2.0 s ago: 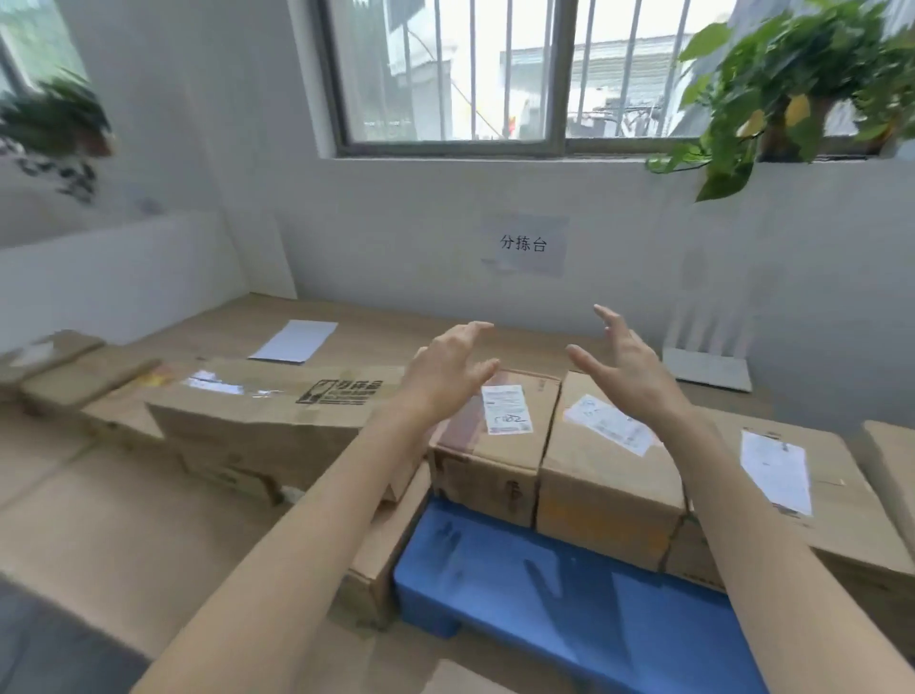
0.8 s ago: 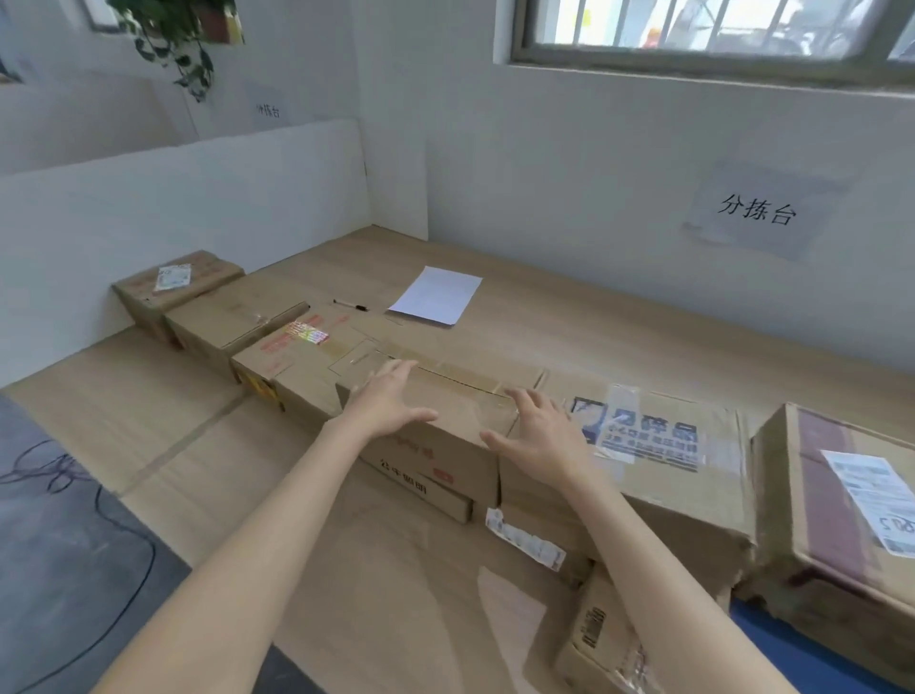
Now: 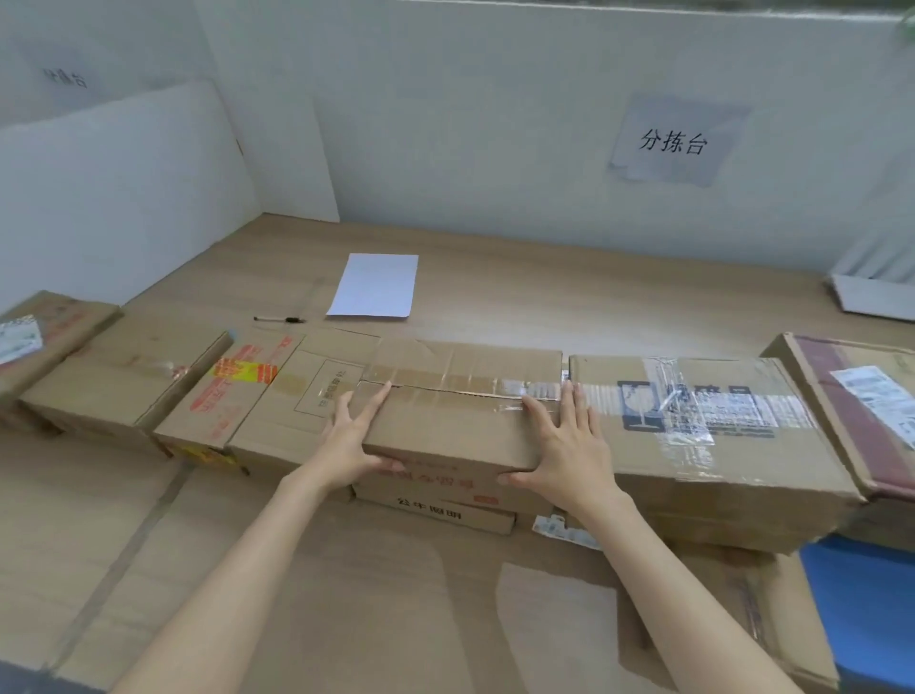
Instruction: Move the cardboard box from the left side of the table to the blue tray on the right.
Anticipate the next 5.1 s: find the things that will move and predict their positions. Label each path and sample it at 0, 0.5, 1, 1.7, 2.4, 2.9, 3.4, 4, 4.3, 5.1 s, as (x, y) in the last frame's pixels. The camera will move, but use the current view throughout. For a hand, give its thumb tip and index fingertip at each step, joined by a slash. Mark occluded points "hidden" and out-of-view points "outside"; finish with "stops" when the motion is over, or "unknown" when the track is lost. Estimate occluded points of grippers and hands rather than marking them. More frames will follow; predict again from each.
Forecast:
wide cardboard box with red lettering: (460, 418) (432, 400) (524, 319) outside outside outside outside outside outside outside
left hand: (405, 466)/(391, 379) (374, 446)/(362, 357) (450, 341)/(436, 242) outside outside outside outside outside outside (912, 477)/(868, 416)
right hand: (495, 472)/(527, 385) (476, 456)/(511, 364) (614, 382)/(661, 276) outside outside outside outside outside outside outside

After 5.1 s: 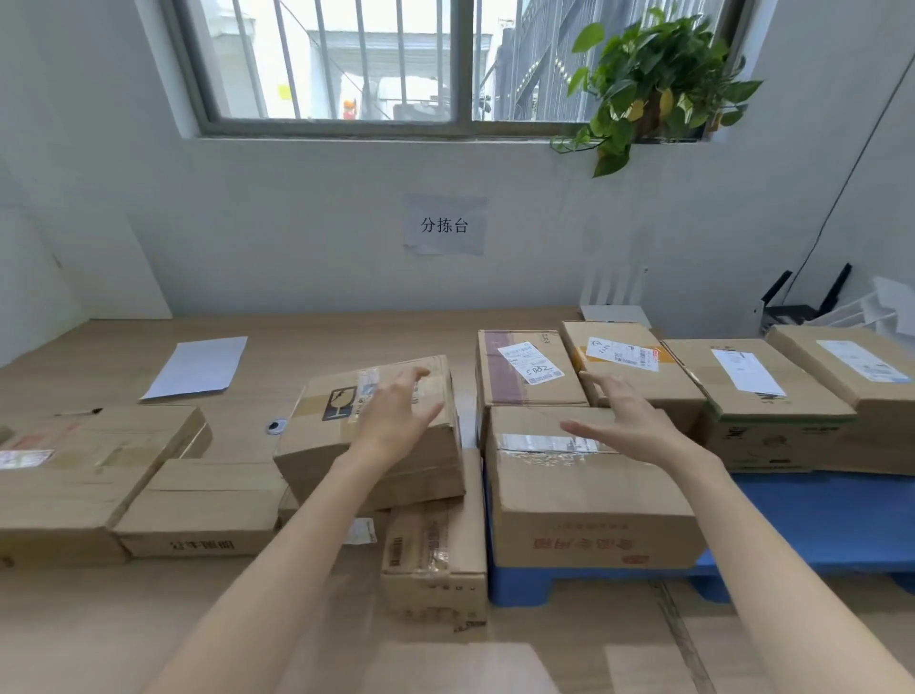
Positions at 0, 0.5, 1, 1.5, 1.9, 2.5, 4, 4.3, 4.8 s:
cardboard box with black fragile symbol: (369, 436) (376, 431) (375, 429) (413, 341) (641, 368) (908, 496) (779, 485) (776, 482) (774, 480)
left hand: (443, 398)/(427, 368) (327, 458)/(302, 388) (313, 465)/(316, 395) (347, 349)/(338, 279) (593, 367)/(560, 288) (873, 509)/(811, 425) (755, 526)/(729, 448) (752, 519)/(728, 447) (749, 516)/(725, 446)
right hand: (562, 424)/(580, 372) (412, 441)/(442, 373) (408, 448)/(433, 383) (458, 353)/(492, 295) (721, 385)/(749, 321) outside (875, 521)/(869, 455) (871, 517)/(864, 451) (869, 514)/(861, 448)

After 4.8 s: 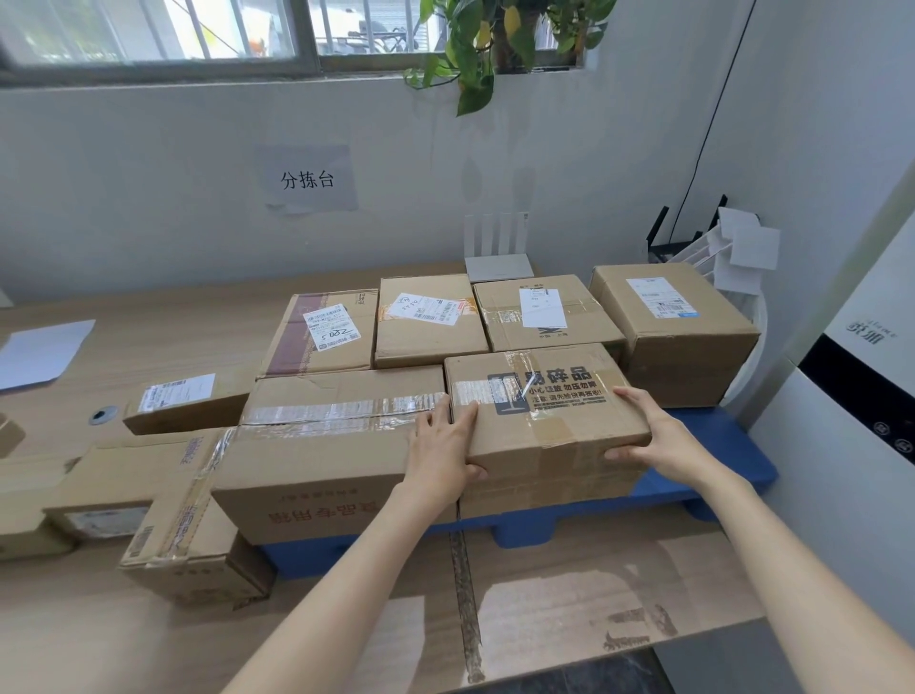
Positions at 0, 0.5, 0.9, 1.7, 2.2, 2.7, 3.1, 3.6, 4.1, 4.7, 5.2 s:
small taped cardboard box with purple print and barcode: (194, 518) (194, 518) (194, 518) (194, 518) (194, 518) (194, 518) (202, 497) (168, 469) (82, 384) (135, 329) (592, 302)
left hand: (483, 469)/(472, 400) (500, 457)/(473, 398) (430, 384)/(407, 359) (94, 419)/(88, 390) (133, 478)/(136, 447) (153, 469)/(199, 416) (173, 489)/(223, 421) (142, 456)/(197, 389) (41, 388)/(59, 322) (103, 328)/(69, 275) (536, 313)/(478, 267)
right hand: (604, 455)/(612, 388) (602, 454)/(613, 386) (546, 362)/(565, 307) (160, 395)/(197, 337) (112, 511)/(163, 443) (164, 566)/(212, 494) (192, 565)/(223, 492) (146, 538)/(188, 464) (132, 432)/(162, 356) (150, 381)/(247, 295) (639, 361)/(680, 245)

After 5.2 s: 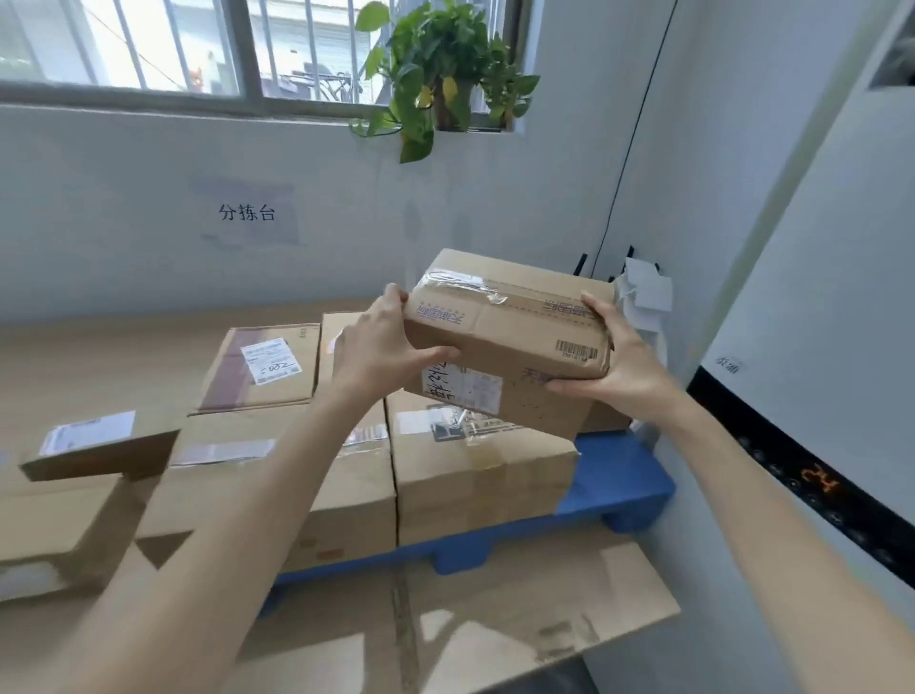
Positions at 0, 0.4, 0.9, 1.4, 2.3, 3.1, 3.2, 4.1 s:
small taped cardboard box with purple print and barcode: (508, 341) (684, 372) (673, 381) (641, 405) (630, 429) stops
left hand: (461, 350)/(412, 309) (618, 394)/(586, 352) (610, 395)/(590, 365) (592, 436)/(573, 411) (591, 465)/(579, 426) (579, 401)/(561, 386) (563, 390)/(546, 371) (544, 388)/(525, 367)
right hand: (547, 390)/(576, 295) (734, 418)/(733, 334) (719, 418)/(704, 345) (685, 441)/(663, 371) (672, 467)/(648, 405) (612, 424)/(613, 375) (599, 403)/(601, 369) (570, 392)/(566, 362)

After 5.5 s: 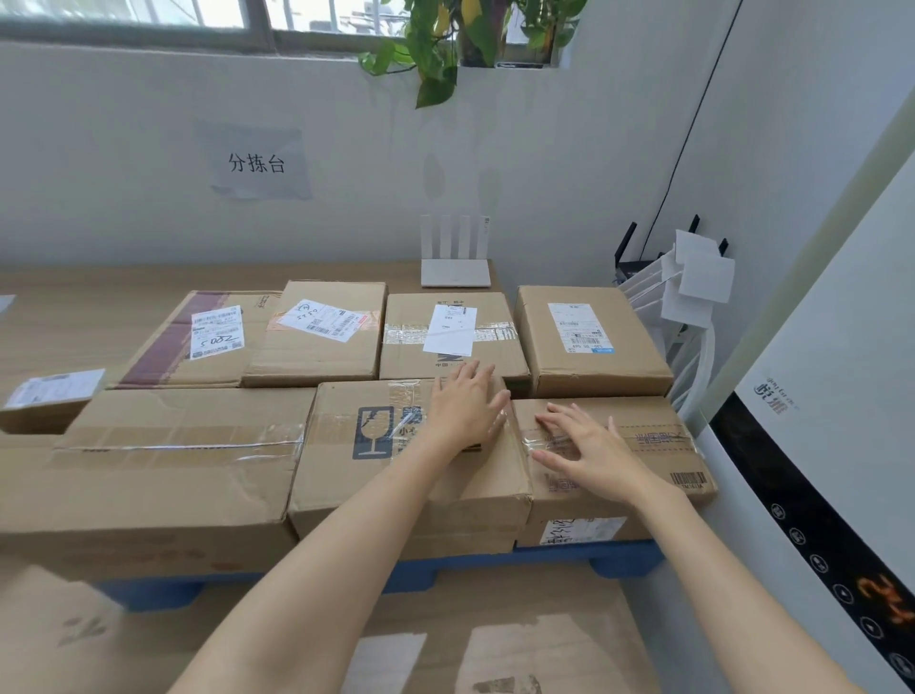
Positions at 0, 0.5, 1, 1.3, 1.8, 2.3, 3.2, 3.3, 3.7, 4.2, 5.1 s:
left hand: (505, 386)/(489, 358) (345, 332)/(342, 319) outside outside outside unknown
right hand: (532, 447)/(534, 408) (431, 369)/(452, 322) outside/(27, 285) outside outside outside outside outside outside outside outside

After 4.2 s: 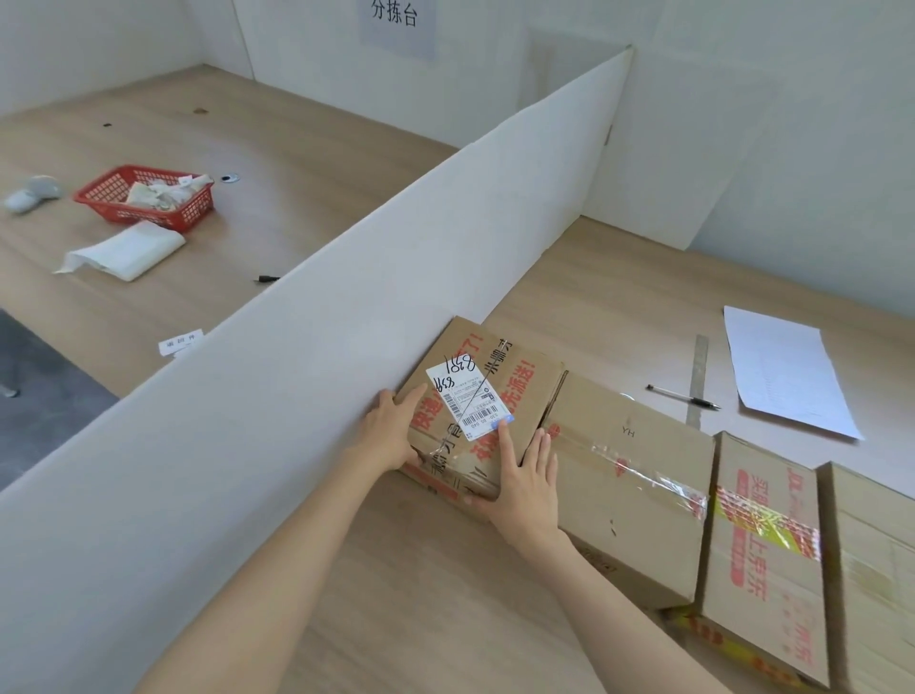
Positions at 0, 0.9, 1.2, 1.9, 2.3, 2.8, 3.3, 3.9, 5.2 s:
cardboard box with red print and handwritten label: (475, 405) (631, 342) outside hidden hidden hidden hidden hidden hidden
left hand: (422, 462)/(420, 380) (578, 398)/(574, 274) outside unknown
right hand: (461, 488)/(512, 415) (647, 437)/(706, 316) outside unknown

